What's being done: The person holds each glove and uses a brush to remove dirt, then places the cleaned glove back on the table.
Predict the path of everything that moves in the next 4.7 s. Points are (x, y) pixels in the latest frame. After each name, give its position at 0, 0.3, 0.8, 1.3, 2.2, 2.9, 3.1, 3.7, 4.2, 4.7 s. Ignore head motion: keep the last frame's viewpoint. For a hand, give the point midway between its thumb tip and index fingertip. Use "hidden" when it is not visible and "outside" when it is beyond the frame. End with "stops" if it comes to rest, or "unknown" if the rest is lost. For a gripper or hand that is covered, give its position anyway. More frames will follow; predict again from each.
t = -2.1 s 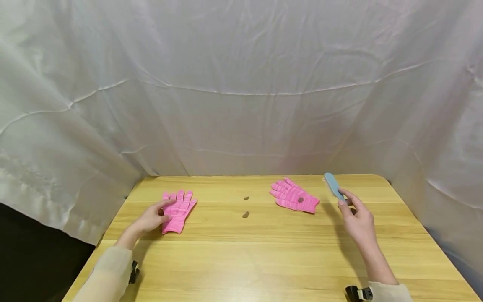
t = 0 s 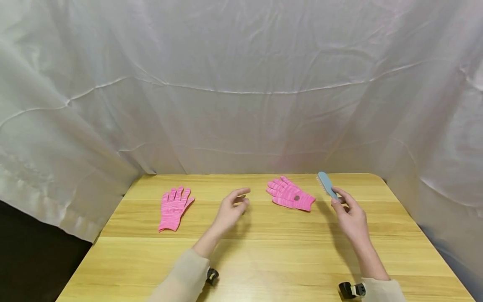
pink knit glove: (290, 195) (290, 195) (290, 195) (290, 195) (289, 196) (286, 199) (285, 200) (285, 206) (280, 202) (281, 202)
small brown dirt clump: (297, 198) (297, 198) (297, 198) (296, 198) (294, 200) (290, 201) (289, 203) (287, 209) (282, 204) (283, 204)
left hand: (250, 195) (269, 198) (276, 200) (278, 199) (279, 194) (278, 198) (278, 200) (277, 203) (272, 195) (271, 194)

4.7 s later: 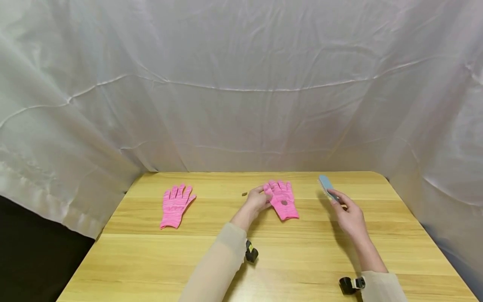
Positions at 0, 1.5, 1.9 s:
pink knit glove: (282, 200) (283, 194) (271, 186)
light blue cleaning brush: (330, 190) (328, 188) (316, 179)
small brown dirt clump: (285, 202) (286, 196) (273, 188)
left hand: (272, 192) (279, 189) (263, 180)
right hand: (332, 193) (331, 191) (319, 187)

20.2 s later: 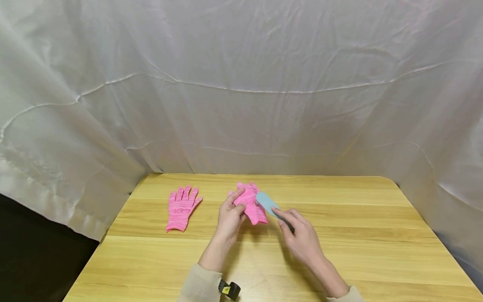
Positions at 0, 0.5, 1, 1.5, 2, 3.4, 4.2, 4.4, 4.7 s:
small brown dirt clump: (257, 203) (259, 204) (259, 204) (259, 204) (259, 205) hidden hidden (303, 207) (312, 201)

